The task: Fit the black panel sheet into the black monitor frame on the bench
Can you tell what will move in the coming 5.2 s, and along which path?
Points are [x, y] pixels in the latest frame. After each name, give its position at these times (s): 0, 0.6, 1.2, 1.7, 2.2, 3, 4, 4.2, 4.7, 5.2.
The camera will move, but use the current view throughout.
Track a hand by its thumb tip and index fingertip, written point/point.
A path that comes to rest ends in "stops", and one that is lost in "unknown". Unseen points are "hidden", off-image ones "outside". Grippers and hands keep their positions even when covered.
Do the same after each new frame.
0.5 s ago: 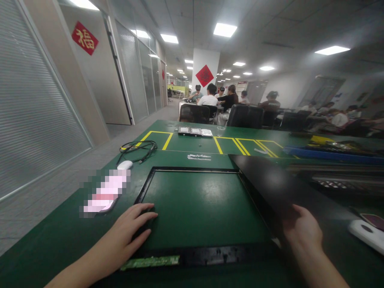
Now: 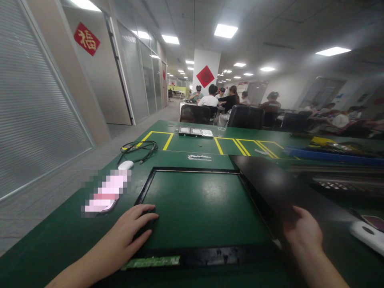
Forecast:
black panel sheet: [284, 194] [283, 194] [282, 194] [286, 196] [260, 198] [212, 203] [183, 195] [184, 197] [186, 197] [189, 198]
left hand: [149, 229]/[159, 217] [148, 229]/[159, 217] [149, 228]/[160, 217] [149, 228]/[159, 215] [141, 212]/[144, 190] [127, 206]/[139, 193] [119, 202]/[127, 184] [126, 205]/[133, 187] [128, 205]/[134, 187] [132, 204]/[138, 189]

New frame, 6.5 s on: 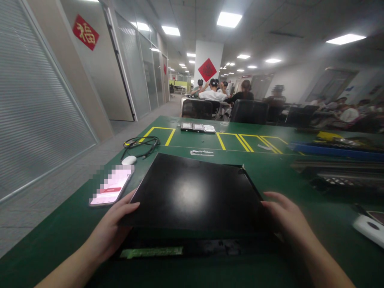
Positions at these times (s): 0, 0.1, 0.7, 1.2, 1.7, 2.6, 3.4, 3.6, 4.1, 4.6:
right hand: [265, 202]/[263, 195] [264, 201]/[262, 195] [263, 202]/[261, 197] [263, 203]/[261, 199] [262, 203]/[259, 201] stops

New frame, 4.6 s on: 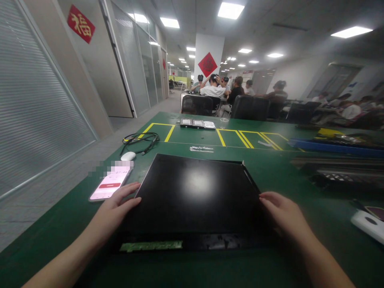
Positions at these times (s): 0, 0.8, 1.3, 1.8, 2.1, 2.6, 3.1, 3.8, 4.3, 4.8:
left hand: [143, 195]/[143, 185] [143, 200]/[145, 191] [143, 201]/[144, 192] [145, 206]/[148, 193] [146, 220]/[153, 198] [142, 233]/[157, 205] [143, 233]/[161, 214] [143, 234]/[158, 218] [132, 205]/[148, 198] [127, 209]/[148, 200]

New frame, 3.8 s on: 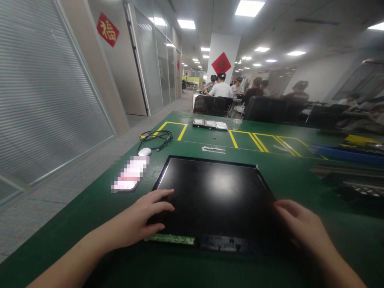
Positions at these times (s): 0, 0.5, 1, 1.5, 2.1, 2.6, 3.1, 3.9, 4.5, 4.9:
left hand: [161, 225]/[175, 212] [151, 198]/[165, 192] [147, 201]/[165, 195] [146, 201]/[160, 200] [148, 201]/[163, 197] [150, 199]/[164, 193] [151, 199]/[165, 190] [152, 197]/[163, 186] [153, 195]/[164, 187] [156, 189]/[160, 179]

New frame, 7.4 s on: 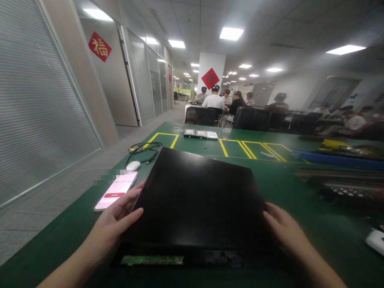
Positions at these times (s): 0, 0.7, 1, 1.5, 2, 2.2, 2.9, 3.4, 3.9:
black panel sheet: [199, 199] [215, 205] [246, 199] [272, 201] [302, 203] [297, 201] [292, 198] stops
left hand: [145, 206]/[146, 189] [143, 203]/[147, 190] [141, 201]/[152, 192] [155, 228]/[165, 207] [155, 229]/[165, 216] stops

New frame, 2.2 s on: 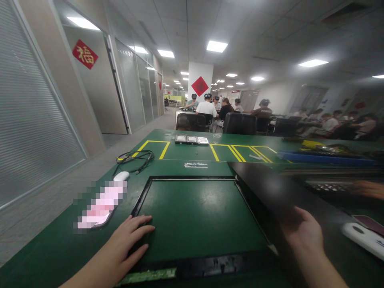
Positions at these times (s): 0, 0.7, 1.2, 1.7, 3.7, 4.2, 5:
black panel sheet: [281, 200] [277, 198] [276, 196] [275, 196] hidden hidden [171, 208]
left hand: [144, 243]/[155, 229] [144, 243]/[155, 229] [144, 244]/[155, 229] [145, 244]/[155, 229] [131, 216]/[137, 200] [129, 215]/[137, 202] [91, 205]/[107, 190]
right hand: [290, 208]/[292, 204] [283, 211]/[286, 207] stops

